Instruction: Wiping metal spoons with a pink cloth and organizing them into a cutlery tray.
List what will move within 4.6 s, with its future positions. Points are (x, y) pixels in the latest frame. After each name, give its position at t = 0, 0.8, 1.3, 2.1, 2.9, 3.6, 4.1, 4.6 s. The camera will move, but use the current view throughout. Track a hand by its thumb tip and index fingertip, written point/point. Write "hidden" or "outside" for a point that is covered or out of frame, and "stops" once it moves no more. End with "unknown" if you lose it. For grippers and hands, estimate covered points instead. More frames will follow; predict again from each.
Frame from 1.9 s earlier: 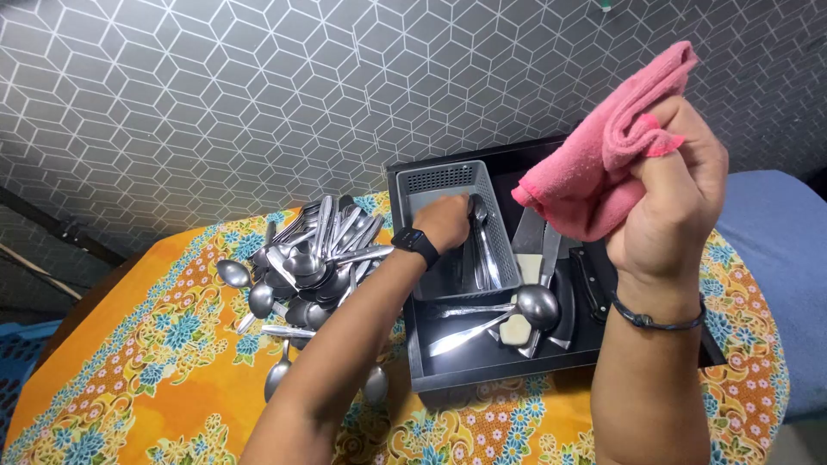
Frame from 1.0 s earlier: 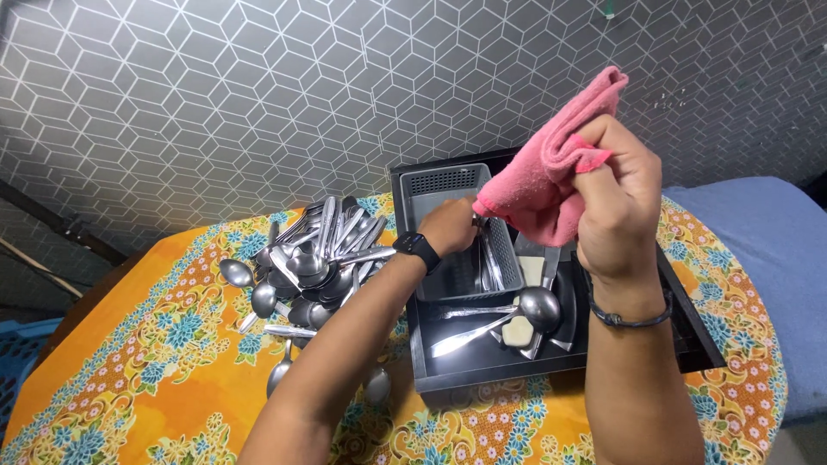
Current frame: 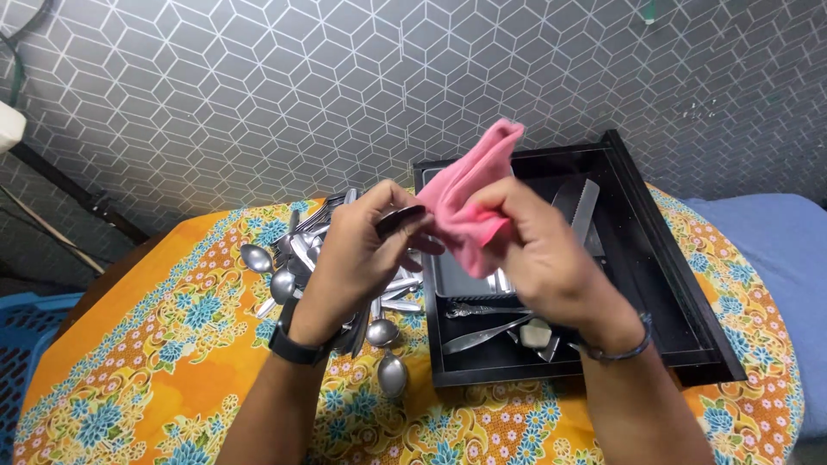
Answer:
pink cloth: (468, 196) (507, 174) (472, 194) (469, 196) (464, 201) (484, 184) (467, 194) (501, 176)
metal spoon: (385, 235) (414, 241) (413, 254) (409, 254) (412, 254) (413, 249) (407, 257) (414, 246)
left hand: (429, 218)/(415, 228) (436, 238)/(446, 246) (441, 245)/(435, 270) (434, 242)/(434, 262) (422, 259)/(435, 273) (436, 245)/(455, 236) (433, 251)/(441, 265) (436, 240)/(450, 230)
right hand: (479, 230)/(465, 225) (497, 200)/(486, 195) (462, 221)/(451, 210) (454, 227)/(450, 210) (458, 231)/(445, 216) (486, 219)/(464, 204) (448, 230)/(451, 217) (478, 202)/(480, 192)

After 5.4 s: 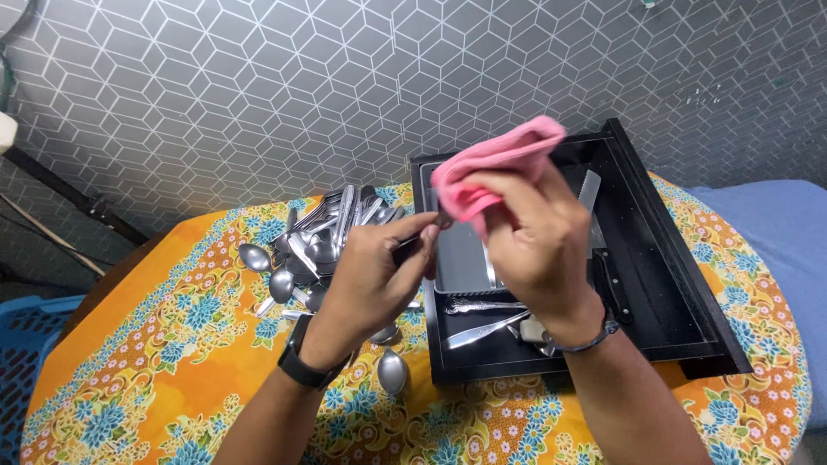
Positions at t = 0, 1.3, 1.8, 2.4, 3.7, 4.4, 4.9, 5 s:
pink cloth: (488, 165) (498, 200) (500, 195) (482, 205) (457, 287) (493, 195) (502, 197) (500, 196)
metal spoon: (413, 238) (448, 252) (445, 250) (438, 248) (396, 306) (432, 237) (447, 233) (445, 235)
left hand: (435, 234)/(454, 227) (464, 260)/(444, 257) (452, 264)/(430, 274) (443, 261)/(418, 272) (429, 318)/(414, 325) (438, 241)/(423, 259) (455, 245)/(442, 252) (453, 246)/(438, 252)
right hand: (470, 191)/(462, 175) (521, 174)/(522, 169) (498, 201)/(504, 190) (485, 216)/(495, 211) (501, 308)/(457, 326) (489, 194)/(497, 172) (513, 177)/(512, 179) (509, 184)/(513, 162)

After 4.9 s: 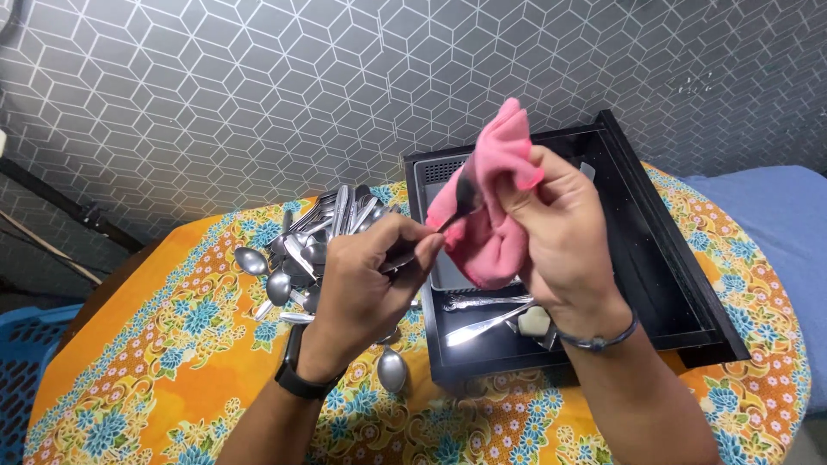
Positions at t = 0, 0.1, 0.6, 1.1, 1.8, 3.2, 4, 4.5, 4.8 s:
pink cloth: (488, 194) (486, 193) (483, 191) (445, 237) (482, 190) (478, 171) (506, 163) (495, 168) (484, 170)
metal spoon: (434, 232) (432, 234) (433, 245) (387, 298) (436, 238) (470, 218) (485, 211) (476, 193) (476, 198)
left hand: (442, 244)/(430, 251) (440, 245)/(426, 252) (444, 261)/(429, 258) (409, 304)/(383, 312) (443, 254)/(437, 245) (449, 253)/(470, 226) (466, 245)/(447, 257) (442, 230)/(438, 234) (444, 260)/(442, 280)
right hand: (499, 174)/(497, 175) (495, 181)/(498, 158) (481, 188)/(489, 172) (471, 273)/(435, 274) (491, 179)/(503, 161) (491, 172)/(506, 152) (511, 157)/(524, 142) (492, 173)/(503, 155) (489, 161)/(488, 147)

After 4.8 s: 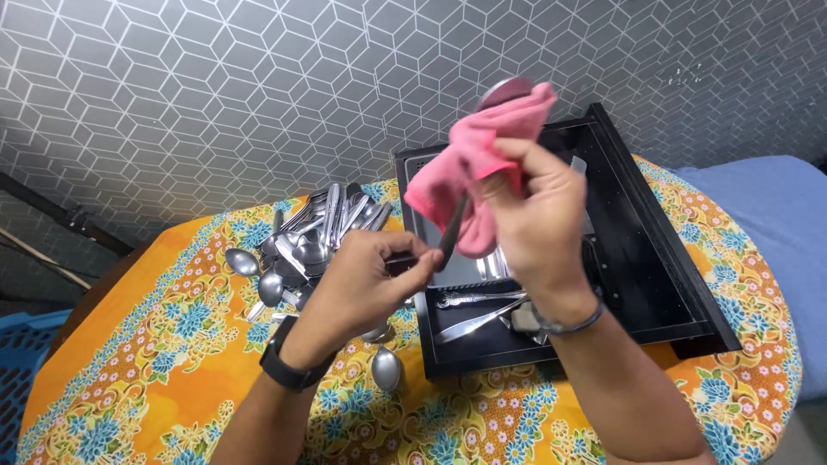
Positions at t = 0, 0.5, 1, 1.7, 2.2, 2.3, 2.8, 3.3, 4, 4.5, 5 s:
pink cloth: (473, 165) (416, 225) (508, 183) (597, 125) (588, 127) (585, 127) (584, 126) (579, 125) stops
metal spoon: (465, 194) (383, 181) (359, 190) (483, 226) (488, 231) hidden hidden hidden hidden hidden hidden
bunch of metal spoons: (492, 262) (492, 262) (492, 262) (492, 262) (492, 262) (506, 237) (488, 235) (458, 261) (457, 239) (446, 241) (444, 245)
metal spoon: hidden hidden hidden hidden hidden hidden hidden hidden (479, 234) (460, 236) (450, 243)
left hand: (435, 256)/(433, 277) (392, 199)/(391, 198) (367, 184)/(378, 204) (480, 203)/(467, 204) (494, 208)/(476, 191) (493, 209)/(477, 191) (483, 210)/(485, 192) (461, 203)/(469, 213) (480, 195)/(445, 185) (467, 198)/(441, 180) (462, 204)/(450, 186)
right hand: (477, 157)/(476, 142) (441, 253)/(399, 249) (516, 204)/(490, 198) (602, 101)/(613, 100) (592, 105)/(601, 107) (586, 107)/(596, 106) (585, 107)/(596, 107) (573, 107)/(581, 109) (569, 115)/(579, 112) (567, 111)/(577, 110) (563, 115)/(572, 115)

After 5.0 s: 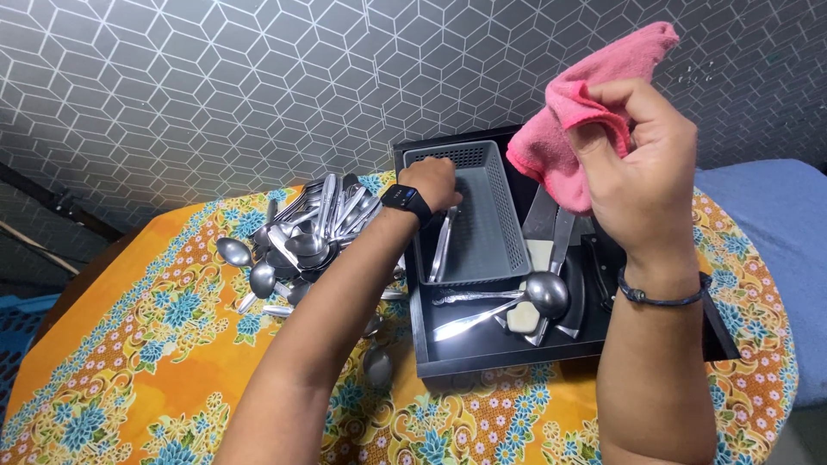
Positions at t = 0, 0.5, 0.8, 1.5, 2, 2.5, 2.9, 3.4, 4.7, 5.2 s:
pink cloth: (579, 119) (576, 118) (572, 117) (569, 115) (571, 116) (530, 130) (473, 158) (494, 162) (482, 157) (472, 159)
metal spoon: (446, 238) (444, 238) (470, 227) (443, 241) (443, 240) (403, 166) (423, 189) (465, 202) (442, 188) (437, 194)
left hand: (459, 198)/(448, 179) (440, 177)/(436, 186) (459, 199)/(453, 201) (447, 208)/(438, 204) (445, 202)/(443, 197) (395, 157)/(412, 154) (441, 186)/(421, 173) (458, 234)/(463, 218) (416, 200)/(419, 215) (423, 209)/(421, 219)
right hand: (567, 108)/(576, 108) (561, 107)/(570, 104) (559, 108)/(567, 104) (557, 115)/(560, 109) (560, 115)/(562, 113) (550, 125)/(560, 118) (468, 167)/(461, 161) (499, 146)/(519, 143) (469, 170)/(489, 154) (471, 174)/(494, 156)

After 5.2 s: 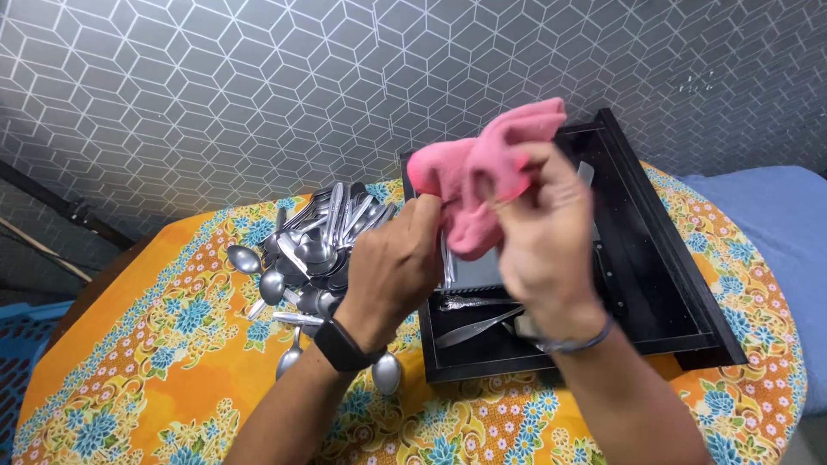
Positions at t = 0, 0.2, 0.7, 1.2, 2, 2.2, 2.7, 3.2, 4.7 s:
pink cloth: (481, 171) (561, 150) (469, 188) (501, 154) (515, 146) (483, 168) (484, 169) (521, 153) (461, 197)
metal spoon: (446, 204) (445, 216) (448, 222) (453, 229) (458, 223) (455, 226) (456, 230) (464, 229) (470, 206)
left hand: (433, 219)/(430, 228) (456, 226)/(411, 224) (453, 238)/(426, 282) (457, 240)/(429, 287) (454, 231)/(441, 268) (454, 230)/(448, 277) (452, 237)/(451, 279) (460, 241)/(451, 284) (480, 289)/(463, 269)
right hand: (479, 185)/(502, 168) (585, 113)/(592, 132) (474, 207)/(463, 204) (488, 179)/(488, 172) (503, 169)/(499, 160) (476, 198)/(478, 185) (473, 201)/(479, 184) (505, 176)/(509, 169) (481, 172)/(477, 154)

